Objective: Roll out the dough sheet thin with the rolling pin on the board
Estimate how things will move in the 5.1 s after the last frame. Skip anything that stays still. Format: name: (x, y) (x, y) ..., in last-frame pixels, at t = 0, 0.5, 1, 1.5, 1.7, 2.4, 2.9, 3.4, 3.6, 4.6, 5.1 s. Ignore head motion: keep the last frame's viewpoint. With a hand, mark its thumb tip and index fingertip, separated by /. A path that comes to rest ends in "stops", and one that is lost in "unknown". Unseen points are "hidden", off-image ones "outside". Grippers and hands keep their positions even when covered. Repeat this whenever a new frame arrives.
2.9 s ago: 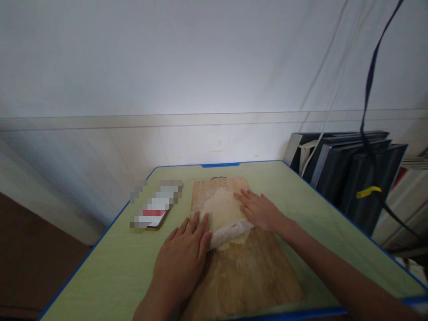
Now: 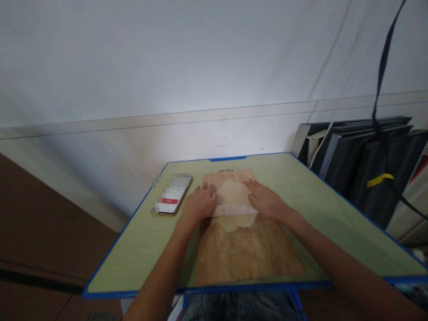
wooden rolling pin: (233, 210) (233, 212) (232, 213) (233, 213) (233, 221) (233, 216) (232, 216) (230, 216) (230, 222) (230, 217) (236, 215)
left hand: (212, 194)/(214, 187) (214, 198)/(215, 190) (218, 200)/(215, 193) (220, 201)/(217, 195) (223, 211)/(219, 199) (223, 208)/(217, 195) (222, 209)/(217, 197) (221, 212)/(217, 199) (225, 218)/(219, 203) (221, 263)/(226, 228) (257, 280)/(262, 240)
right hand: (252, 193)/(244, 183) (250, 196)/(244, 187) (245, 198)/(241, 189) (244, 197)/(240, 189) (248, 206)/(240, 197) (244, 199)/(238, 190) (242, 197)/(237, 188) (240, 197)/(235, 188) (243, 200)/(236, 192) (223, 182)/(222, 177) (219, 185)/(216, 180)

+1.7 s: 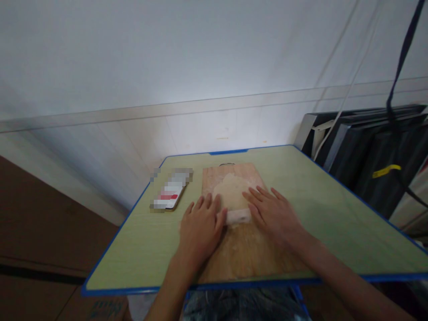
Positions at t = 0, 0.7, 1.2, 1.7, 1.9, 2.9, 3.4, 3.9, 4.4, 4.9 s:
left hand: (224, 207)/(220, 195) (223, 204)/(218, 190) (223, 206)/(218, 193) (222, 209)/(217, 195) (225, 214)/(219, 199) (222, 259)/(227, 224) (259, 277)/(264, 237) (288, 252)/(281, 229) (290, 253)/(280, 224) (290, 255)/(285, 222)
right hand: (249, 202)/(242, 193) (246, 195)/(239, 186) (244, 192)/(238, 183) (241, 192)/(236, 183) (244, 195)/(237, 187) (224, 177)/(223, 171) (219, 181)/(216, 175) (220, 181)/(213, 176) (212, 181)/(206, 178) (216, 181)/(209, 177)

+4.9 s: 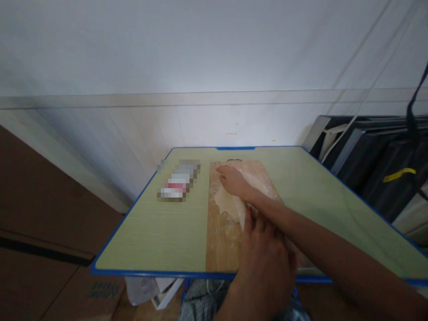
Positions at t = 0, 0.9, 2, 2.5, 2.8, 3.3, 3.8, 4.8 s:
wooden rolling pin: (240, 208) (244, 208) (240, 211) (237, 212) (231, 214) (229, 216) (243, 213) (225, 218)
left hand: (300, 251)/(295, 219) (311, 261)/(300, 227) (310, 260)/(303, 225) (305, 263)/(303, 227) (296, 265)/(291, 225) (286, 269)/(284, 232) (312, 260)/(306, 232) (278, 270)/(279, 231)
right hand: (224, 175)/(216, 171) (223, 174)/(218, 172) (212, 175)/(211, 179) (203, 177)/(207, 175) (193, 181)/(202, 175) (198, 186)/(199, 182) (211, 173)/(208, 173) (185, 186)/(195, 170)

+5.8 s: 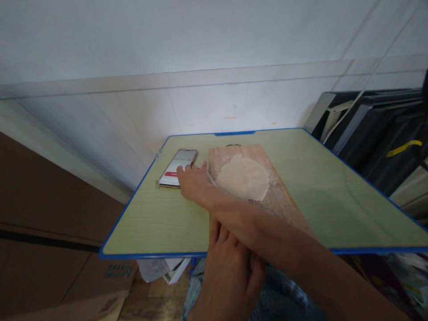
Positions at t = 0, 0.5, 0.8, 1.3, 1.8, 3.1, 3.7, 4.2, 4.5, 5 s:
wooden rolling pin: (218, 202) (236, 198) (240, 189) (233, 186) (226, 184) (218, 190) (236, 184) (219, 181) (214, 179) (213, 178)
left hand: (258, 253)/(266, 216) (275, 260)/(285, 224) (241, 234)/(263, 210) (241, 221)/(251, 200) (229, 215)/(235, 191) (218, 209)/(219, 189) (251, 219)/(243, 191) (222, 195)/(214, 178) (215, 192)/(207, 185) (213, 189)/(207, 187)
right hand: (185, 180)/(181, 170) (220, 171)/(203, 162) (243, 159)/(232, 152) (227, 158)/(221, 155) (218, 156)/(216, 156) (208, 162)/(206, 160) (237, 162)/(232, 155) (220, 154)/(219, 156) (213, 152)/(213, 155) (211, 155)/(210, 154)

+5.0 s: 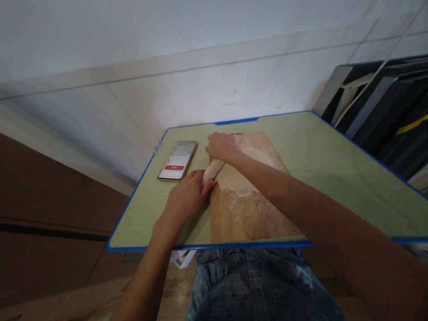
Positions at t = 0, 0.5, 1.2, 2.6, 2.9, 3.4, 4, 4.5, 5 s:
wooden rolling pin: (213, 169) (224, 174) (223, 164) (221, 158) (214, 155) (215, 151) (219, 151) (233, 162) (242, 159)
left hand: (213, 181)/(207, 179) (218, 183)/(206, 179) (218, 169)/(212, 156) (213, 158)/(213, 147) (208, 147)/(208, 143) (208, 145)/(207, 144) (213, 147)/(211, 148) (229, 155)/(227, 148) (240, 146)/(235, 148)
right hand: (210, 146)/(210, 145) (236, 163)/(231, 157) (232, 152)/(229, 153) (228, 144)/(228, 147) (222, 139)/(223, 138) (220, 137)/(222, 138) (226, 143)/(228, 144) (251, 169)/(239, 164) (252, 156)/(251, 148)

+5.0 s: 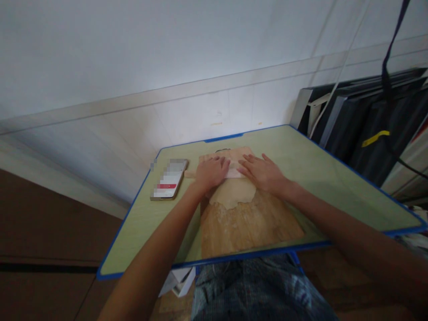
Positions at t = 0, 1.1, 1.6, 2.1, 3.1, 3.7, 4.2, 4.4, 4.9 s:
left hand: (227, 162)/(225, 163) (228, 164)/(224, 160) (227, 166)/(224, 166) (225, 165)/(223, 166) (226, 167)/(222, 174) stops
right hand: (239, 170)/(239, 163) (235, 166)/(234, 157) (236, 163)/(234, 157) (236, 159)/(235, 159) (234, 166)/(232, 165) (228, 164)/(232, 170) stops

